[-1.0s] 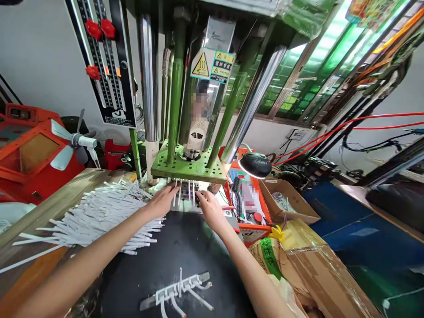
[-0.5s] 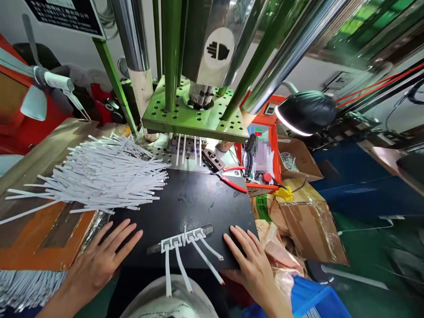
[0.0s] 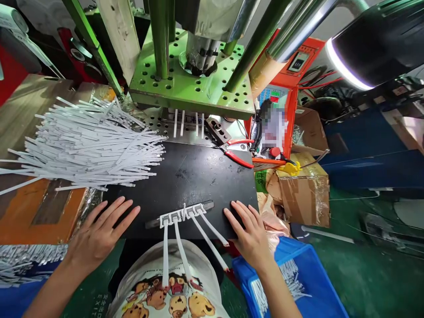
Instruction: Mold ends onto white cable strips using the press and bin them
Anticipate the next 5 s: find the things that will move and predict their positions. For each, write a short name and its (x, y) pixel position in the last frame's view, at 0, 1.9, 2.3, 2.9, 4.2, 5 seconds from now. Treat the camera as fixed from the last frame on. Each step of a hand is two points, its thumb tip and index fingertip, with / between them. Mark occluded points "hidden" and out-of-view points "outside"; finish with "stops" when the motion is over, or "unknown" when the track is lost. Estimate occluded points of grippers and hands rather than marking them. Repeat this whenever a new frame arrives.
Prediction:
slotted metal jig bar: (180, 215) (180, 215) (180, 215) (180, 215) (174, 222) (177, 225)
white plastic runner: (183, 213) (278, 211) hidden hidden hidden hidden
pair of white molded cables: (174, 252) (174, 252) (174, 252) (183, 175) (186, 172) (186, 172)
pair of white molded cables: (212, 238) (212, 238) (212, 238) (202, 174) (204, 168) (204, 168)
white cable strip: hidden hidden hidden hidden (80, 306) (181, 244)
white cable strip: hidden hidden hidden hidden (229, 200) (198, 247)
right hand: (240, 228)/(224, 210) (301, 219)/(290, 210) (234, 224)/(229, 210) (201, 171)/(209, 182) (207, 217)/(204, 216) (199, 194)/(183, 196)

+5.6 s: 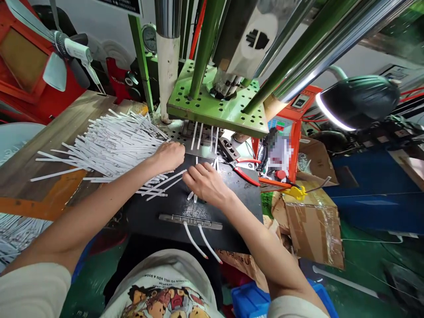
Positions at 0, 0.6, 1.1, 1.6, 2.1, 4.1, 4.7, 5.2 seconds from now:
slotted metal jig bar: (191, 222) (190, 218) (191, 221) (190, 220) (190, 220) (206, 128) (209, 116) hidden
slotted metal jig bar: hidden (210, 120) (210, 120) (213, 123) (216, 125) (194, 221) stops
white plastic runner: hidden (211, 118) (211, 118) (214, 121) (217, 124) (196, 220) stops
pair of white molded cables: (197, 136) (197, 136) (197, 136) (197, 133) (204, 141) (200, 240) stops
pair of white molded cables: (214, 139) (214, 139) (214, 139) (214, 137) (227, 147) (230, 241) stops
white cable strip: (194, 241) (194, 241) (194, 241) (194, 241) (194, 241) (204, 133) (210, 137) (210, 137)
white cable strip: (209, 245) (209, 245) (209, 245) (209, 245) (209, 245) (212, 135) (213, 142) (213, 142)
white cable strip: hidden (186, 218) (170, 247) (178, 238) (178, 238) (195, 135) (202, 135) (202, 135)
white cable strip: hidden (223, 240) (222, 264) (213, 247) (213, 247) (216, 142) stops
left hand: (182, 154)/(181, 155) (169, 210)/(178, 211) (177, 220)/(183, 220) unknown
right hand: (189, 177)/(187, 176) (211, 229)/(205, 227) (211, 229)/(203, 226) (229, 127)/(226, 124) (237, 143)/(232, 136) (218, 124)/(212, 118) (244, 244)/(235, 224) (247, 244)/(234, 222)

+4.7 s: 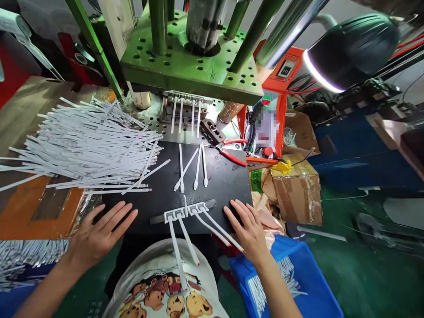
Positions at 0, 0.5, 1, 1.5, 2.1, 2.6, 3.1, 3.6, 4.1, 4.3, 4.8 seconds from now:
slotted metal jig bar: (184, 212) (184, 212) (184, 212) (191, 206) (188, 212) stops
white plastic runner: (185, 210) (185, 210) (185, 210) (186, 206) (187, 180) (234, 193) hidden hidden hidden hidden hidden
pair of white molded cables: (182, 246) (182, 246) (182, 246) (182, 246) (182, 246) (182, 246) (182, 246) (190, 186) (181, 181) stops
pair of white molded cables: (217, 230) (217, 230) (217, 230) (217, 230) (217, 230) (217, 230) (217, 230) (219, 177) (202, 164) stops
left hand: (115, 226)/(136, 217) (115, 223)/(135, 212) (125, 223)/(137, 213) (155, 205)/(164, 207) (166, 180)/(176, 170) unknown
right hand: (235, 225)/(225, 209) (238, 225)/(224, 207) (234, 225)/(224, 208) (200, 199)/(197, 204) (206, 160)/(198, 164) (272, 195)/(263, 187) (249, 221)/(244, 211) (213, 183)/(215, 193) (172, 148)/(169, 149) (156, 142)/(155, 144) (199, 195)/(197, 198)

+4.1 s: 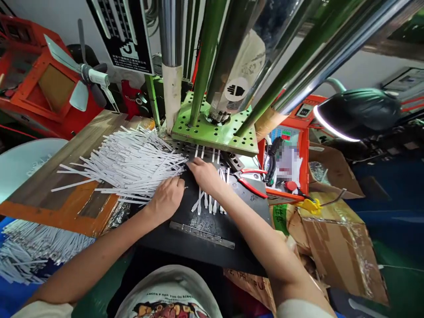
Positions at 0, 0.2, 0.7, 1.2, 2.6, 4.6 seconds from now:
slotted metal jig bar: hidden hidden hidden hidden (216, 134) (223, 168)
white plastic runner: hidden hidden hidden hidden (217, 133) (226, 168)
white cable strip: hidden hidden (144, 253) (197, 249) (204, 250) (204, 250)
white cable strip: hidden hidden (198, 227) (227, 261) (222, 271) (222, 271)
white cable strip: hidden hidden hidden hidden (95, 228) (184, 241)
white cable strip: hidden hidden hidden hidden (157, 202) (225, 257)
left hand: (183, 186)/(182, 191) (170, 181)/(173, 183) (170, 224)/(179, 223) (195, 235)/(199, 235) (144, 211)/(146, 208) (187, 166)/(198, 157)
right hand: (195, 170)/(192, 170) (182, 163)/(180, 164) (216, 219)/(214, 222) (208, 242)/(207, 243) (187, 199)/(186, 200) (253, 181)/(240, 173)

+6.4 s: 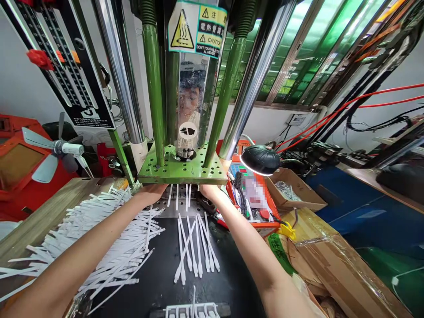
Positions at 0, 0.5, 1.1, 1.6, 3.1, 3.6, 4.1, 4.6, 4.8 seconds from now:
white plastic runner: (192, 308) (192, 308) (192, 308) (192, 308) (183, 257) (232, 252) hidden hidden hidden
white cable strip: outside outside outside outside outside outside outside (188, 248) hidden
white cable strip: outside outside outside outside outside outside outside (213, 255) hidden
white cable strip: outside outside outside outside outside outside outside (183, 250) hidden
white cable strip: outside outside outside outside outside outside outside (217, 251) hidden
white cable strip: (187, 198) (186, 196) (182, 206) stops

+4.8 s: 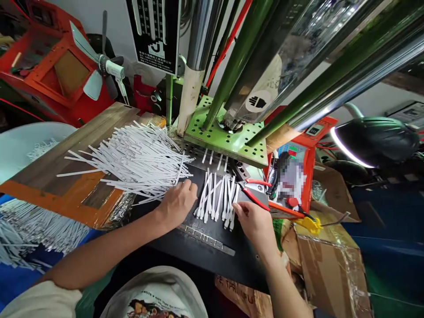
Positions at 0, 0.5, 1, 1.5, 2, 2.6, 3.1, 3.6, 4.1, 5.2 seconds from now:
slotted metal jig bar: (207, 239) (207, 239) (207, 239) (208, 233) (206, 231) (206, 231) (203, 233) (196, 236) (196, 236) (209, 163)
slotted metal jig bar: (224, 135) (224, 135) (224, 135) (224, 135) (224, 135) (224, 135) (224, 135) (227, 140) (230, 145) (197, 236)
white cable strip: (217, 154) (217, 154) (217, 154) (217, 154) (217, 154) (217, 154) (217, 154) (220, 155) (222, 156) (187, 258)
white cable strip: (228, 159) (228, 159) (228, 159) (228, 159) (228, 159) (228, 159) (228, 159) (232, 161) (235, 164) (205, 268)
white cable strip: (211, 153) (211, 153) (211, 153) (211, 153) (211, 153) (211, 153) (211, 153) (212, 151) (213, 150) (174, 253)
white cable strip: (232, 160) (232, 160) (232, 160) (232, 160) (232, 160) (232, 160) (232, 160) (239, 164) (243, 167) (219, 275)
white cable strip: hidden hidden hidden (199, 237) (201, 249) (201, 249) (201, 249) (201, 249) (201, 249) (204, 181)
white cable strip: hidden hidden (195, 188) (227, 255) (224, 260) (224, 260) (224, 260) (224, 260) (224, 260) (218, 183)
white cable strip: hidden hidden hidden hidden hidden (113, 239) (186, 242) (180, 246) (180, 246) (189, 177)
white cable strip: hidden hidden hidden hidden hidden (217, 226) (231, 272) (221, 264) (221, 264) (220, 188)
left hand: (194, 195)/(191, 196) (169, 188)/(168, 191) unknown
right hand: (233, 201)/(237, 212) (179, 182)/(178, 184) (206, 205)/(200, 204) (215, 248)/(208, 240) (180, 192)/(181, 193) (216, 227)/(213, 227) (222, 249)/(214, 244) unknown

